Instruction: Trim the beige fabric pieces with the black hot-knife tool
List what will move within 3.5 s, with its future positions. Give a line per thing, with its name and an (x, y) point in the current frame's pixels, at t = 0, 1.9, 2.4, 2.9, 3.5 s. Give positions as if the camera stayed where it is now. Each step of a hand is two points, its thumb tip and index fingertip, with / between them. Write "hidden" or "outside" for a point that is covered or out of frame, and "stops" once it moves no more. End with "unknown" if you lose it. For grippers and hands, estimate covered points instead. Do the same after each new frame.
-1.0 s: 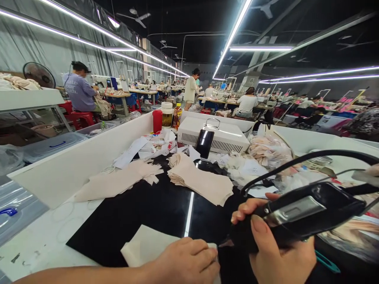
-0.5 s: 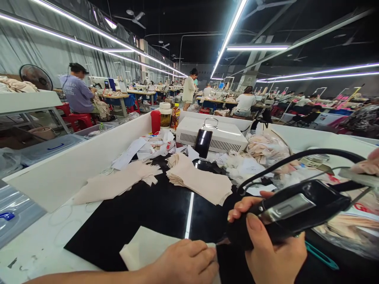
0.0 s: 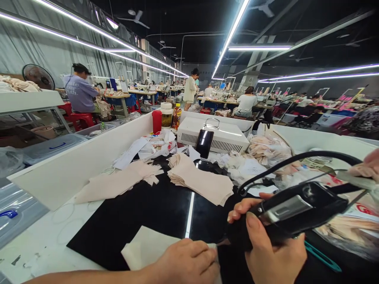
black hot-knife tool: (287, 215) (278, 213) (302, 225) (331, 239) outside
beige fabric piece: (160, 252) (160, 253) (160, 242) (169, 238) (170, 244)
left hand: (214, 264)/(213, 265) (210, 261)/(209, 265) (211, 257)/(208, 243) (217, 277)/(215, 260) outside
right hand: (244, 204)/(258, 198) (236, 205)/(252, 200) unknown

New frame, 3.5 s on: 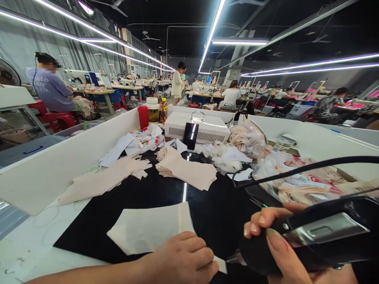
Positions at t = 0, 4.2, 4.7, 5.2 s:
black hot-knife tool: (317, 239) hidden (296, 243) (285, 192)
beige fabric piece: (161, 230) (165, 230) (162, 228) (181, 235)
left hand: outside/(214, 265) (212, 274)/(205, 264) (209, 265)/(209, 258) (175, 239)/(172, 250)

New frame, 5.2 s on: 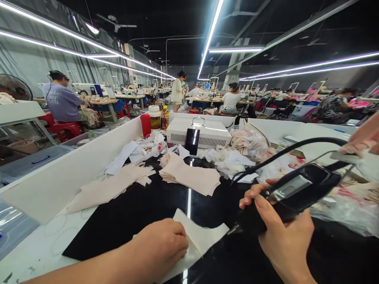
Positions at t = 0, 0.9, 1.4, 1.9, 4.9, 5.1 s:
black hot-knife tool: (287, 196) (262, 191) (265, 194) (261, 205) hidden (222, 184)
beige fabric piece: (187, 243) (167, 246) (165, 250) (163, 252) (168, 251) (169, 252)
left hand: (181, 247)/(178, 258) (200, 263)/(209, 238) (200, 265)/(211, 240) (197, 264)/(213, 239) (188, 229)/(187, 231) (188, 229)/(187, 231)
right hand: (252, 190)/(265, 185) (229, 192)/(241, 187) (231, 195)/(243, 190) (225, 202)/(239, 194) unknown

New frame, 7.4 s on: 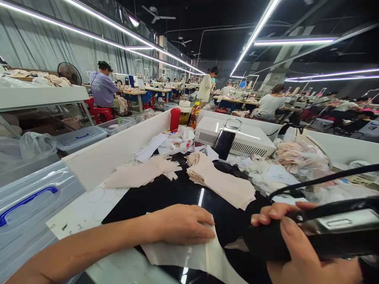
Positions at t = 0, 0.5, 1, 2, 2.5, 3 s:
black hot-knife tool: (323, 233) outside (336, 253) (321, 247) (343, 271) outside
beige fabric piece: (189, 250) (185, 231) (183, 230) stops
left hand: (211, 241)/(210, 237) (218, 259)/(211, 260) (216, 261)/(215, 259) (217, 262)/(213, 262) (230, 279)/(221, 276) (228, 282)/(225, 275)
right hand: (267, 210)/(291, 208) (356, 275)/(352, 280) (282, 228)/(303, 223) (267, 221)/(286, 218) unknown

